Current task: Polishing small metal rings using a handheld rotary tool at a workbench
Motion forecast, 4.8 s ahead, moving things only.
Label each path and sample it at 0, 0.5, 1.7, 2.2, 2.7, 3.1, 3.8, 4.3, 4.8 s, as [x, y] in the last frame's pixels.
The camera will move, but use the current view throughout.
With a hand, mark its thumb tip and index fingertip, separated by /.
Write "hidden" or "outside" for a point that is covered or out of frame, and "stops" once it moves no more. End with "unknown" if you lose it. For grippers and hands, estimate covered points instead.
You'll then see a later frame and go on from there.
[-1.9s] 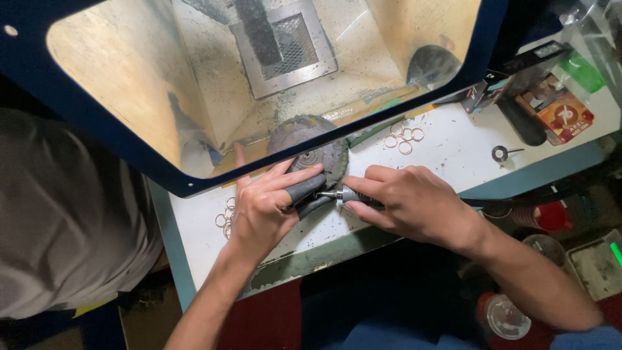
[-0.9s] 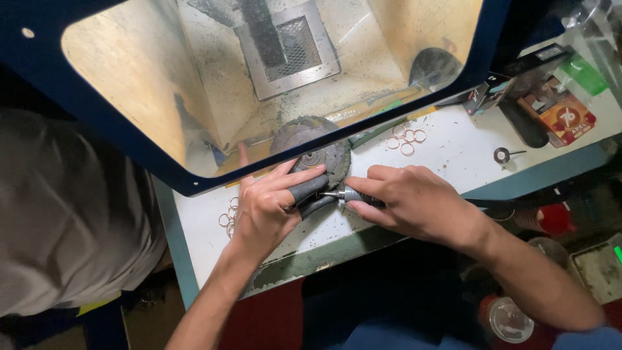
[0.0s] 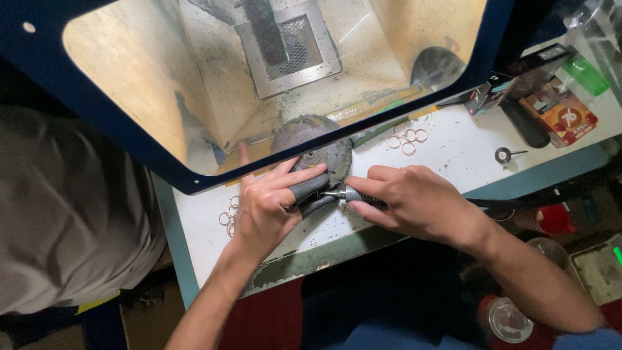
handheld rotary tool: [355, 194] [355, 195] [364, 199] [355, 198] [388, 190] stops
small copper ring: [320, 194] [320, 195] [319, 196] [318, 195] [318, 197] [313, 205] [280, 227] stops
left hand: [323, 200]/[323, 192] [324, 199]/[323, 191] [324, 200]/[322, 191] [324, 200]/[323, 191] [329, 198]/[325, 191] [318, 200]/[312, 215] [222, 256]/[203, 244] [214, 247]/[200, 243] [248, 254]/[232, 251]
right hand: [354, 205]/[346, 183] [355, 205]/[345, 182] [363, 208]/[357, 183] [354, 208]/[355, 189] [386, 204]/[382, 176] [390, 206]/[387, 172] stops

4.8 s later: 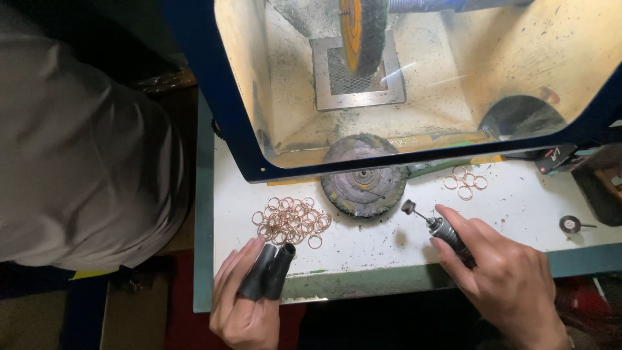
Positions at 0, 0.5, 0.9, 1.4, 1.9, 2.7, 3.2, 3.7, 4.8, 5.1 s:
handheld rotary tool: [445, 231] [442, 233] [446, 230] [494, 176] [472, 197] [391, 196] [377, 193] [438, 196] [461, 195] [459, 194]
left hand: [284, 260]/[268, 252] [295, 263]/[277, 241] [317, 255]/[310, 211] [316, 268]/[303, 209] [314, 259]/[306, 212] [324, 265]/[332, 242] [348, 241]/[345, 227] [337, 238]/[333, 248] [329, 236]/[319, 245] [333, 236]/[328, 248]
right hand: [439, 245]/[441, 206] [434, 246]/[439, 204] [438, 248]/[442, 203] [477, 189]/[502, 156] [454, 205]/[465, 179] [379, 217]/[379, 202] [365, 213]/[365, 176] [425, 210]/[432, 177] [449, 209]/[466, 181] [449, 206]/[465, 178]

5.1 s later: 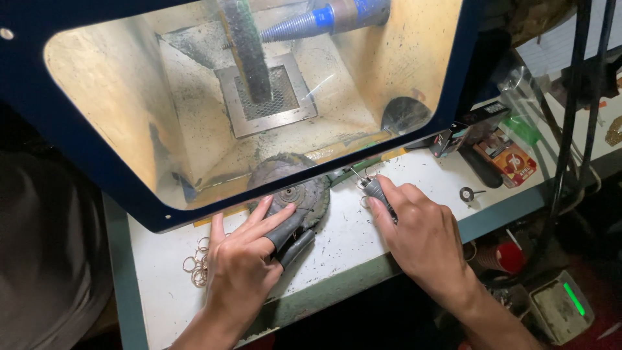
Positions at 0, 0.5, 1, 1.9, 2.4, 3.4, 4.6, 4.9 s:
handheld rotary tool: [376, 192] [393, 192] [345, 242] [333, 237] stops
small copper ring: hidden [373, 179] [296, 237] stops
left hand: [272, 262]/[267, 276] [268, 260]/[266, 272] [293, 248]/[299, 225] [286, 243]/[299, 233] [291, 241]/[299, 236] [275, 242]/[300, 235] [296, 238]/[303, 237] [293, 239]/[300, 243]
right hand: [370, 206]/[378, 177] [389, 204]/[394, 173] [344, 257]/[338, 226] [332, 252]/[325, 220] [332, 254]/[326, 224] [331, 253]/[326, 223] [334, 256]/[334, 227] [332, 257]/[336, 230]

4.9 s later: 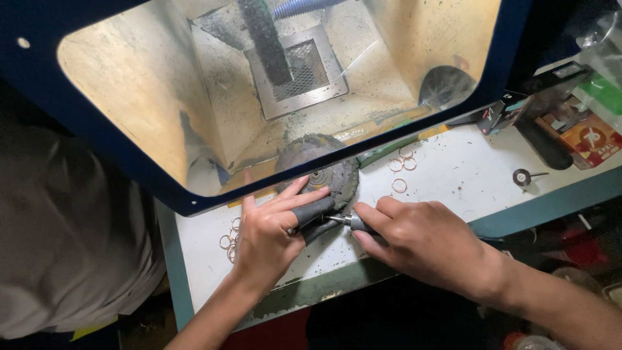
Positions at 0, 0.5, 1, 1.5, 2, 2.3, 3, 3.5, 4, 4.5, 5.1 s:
handheld rotary tool: [361, 223] [359, 222] [359, 221] [360, 222] [359, 222] [359, 223] [360, 222] [368, 224] [362, 222] [360, 222] [388, 221]
left hand: [318, 221]/[325, 225] [328, 224]/[328, 221] [330, 227]/[331, 211] [326, 225]/[330, 217] [327, 225]/[331, 216] [327, 225]/[328, 218] [319, 223]/[327, 221] [329, 226]/[328, 223] [329, 227]/[333, 218] [333, 229]/[334, 211] [335, 230]/[333, 212]
right hand: [359, 240]/[363, 213] [357, 240]/[360, 210] [357, 238]/[358, 208] [358, 240]/[356, 208] [357, 239]/[358, 210] [357, 240]/[356, 207] [359, 239]/[357, 210] [365, 242]/[365, 213] [361, 241]/[363, 212] [355, 239]/[365, 215] [384, 240]/[384, 207]

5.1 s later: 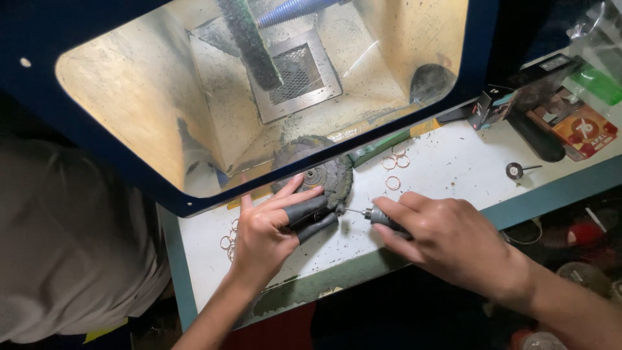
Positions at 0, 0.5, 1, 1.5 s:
handheld rotary tool: [381, 217] [397, 210] stops
small copper ring: [317, 215] [304, 236] [292, 245] [280, 253]
left hand: [328, 227]/[326, 209] [311, 245]/[307, 232] [270, 273]/[275, 267] [232, 269]/[214, 255]
right hand: [377, 235]/[376, 203] [395, 231]/[390, 193] stops

